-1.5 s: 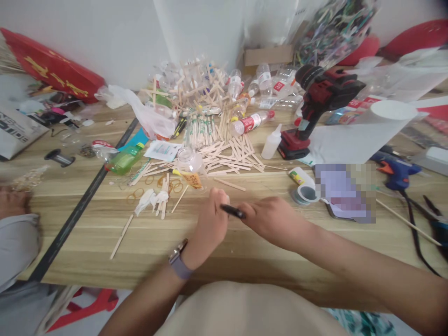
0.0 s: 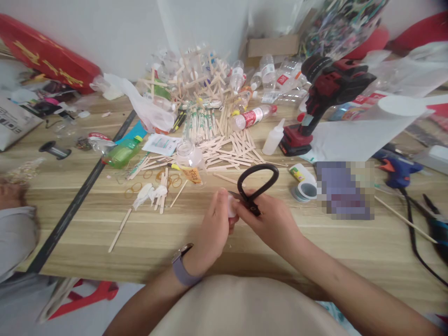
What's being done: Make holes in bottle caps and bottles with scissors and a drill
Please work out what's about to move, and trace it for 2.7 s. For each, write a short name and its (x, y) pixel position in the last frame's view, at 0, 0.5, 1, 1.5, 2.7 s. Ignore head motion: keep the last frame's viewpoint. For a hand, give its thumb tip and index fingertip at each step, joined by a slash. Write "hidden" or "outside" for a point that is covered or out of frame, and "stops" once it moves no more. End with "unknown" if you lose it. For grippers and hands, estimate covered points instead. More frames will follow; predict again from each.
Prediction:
black scissors: (251, 199) (254, 200) (247, 206) (261, 213) (256, 185)
white plastic bottle cap: (224, 200) (230, 203) (232, 211) (213, 193) (250, 202)
right hand: (235, 202)/(237, 205) (249, 204)/(248, 212) (246, 210)/(253, 218) (247, 203)/(253, 215) (255, 200)/(252, 201)

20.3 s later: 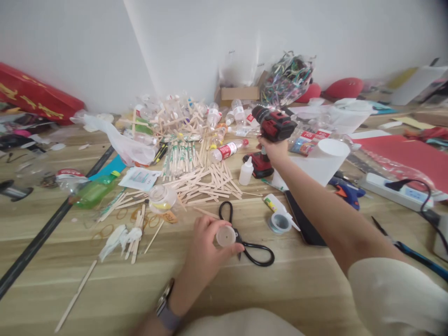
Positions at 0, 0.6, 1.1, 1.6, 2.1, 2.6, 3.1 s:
white plastic bottle cap: (225, 236) (227, 253) (230, 265) (219, 260) (218, 256) stops
left hand: (245, 243)/(232, 228) (239, 267)/(231, 235) (244, 286)/(237, 250) (224, 272)/(226, 242) (221, 267)/(227, 239) stops
right hand: (258, 134)/(259, 135) (256, 254)/(248, 248) (242, 267)/(237, 272) (244, 248)/(240, 253) (231, 255)/(224, 255) stops

